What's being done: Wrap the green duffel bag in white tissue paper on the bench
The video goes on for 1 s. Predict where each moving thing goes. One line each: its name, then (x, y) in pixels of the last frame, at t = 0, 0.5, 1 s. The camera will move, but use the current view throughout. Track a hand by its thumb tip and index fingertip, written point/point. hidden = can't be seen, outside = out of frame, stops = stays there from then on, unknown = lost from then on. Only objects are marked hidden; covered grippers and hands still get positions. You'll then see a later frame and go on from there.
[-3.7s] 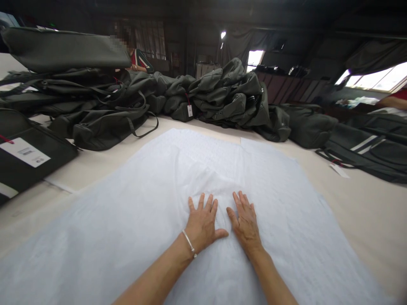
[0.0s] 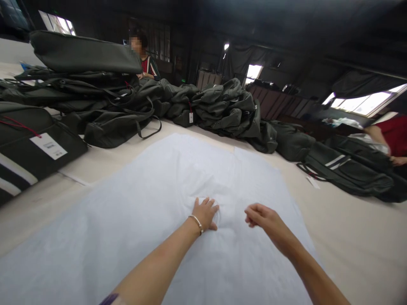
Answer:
piece of clear tape: (245, 212) (224, 190) (224, 190)
right hand: (248, 211)/(250, 221) (224, 190)/(229, 193) (229, 184)/(236, 179)

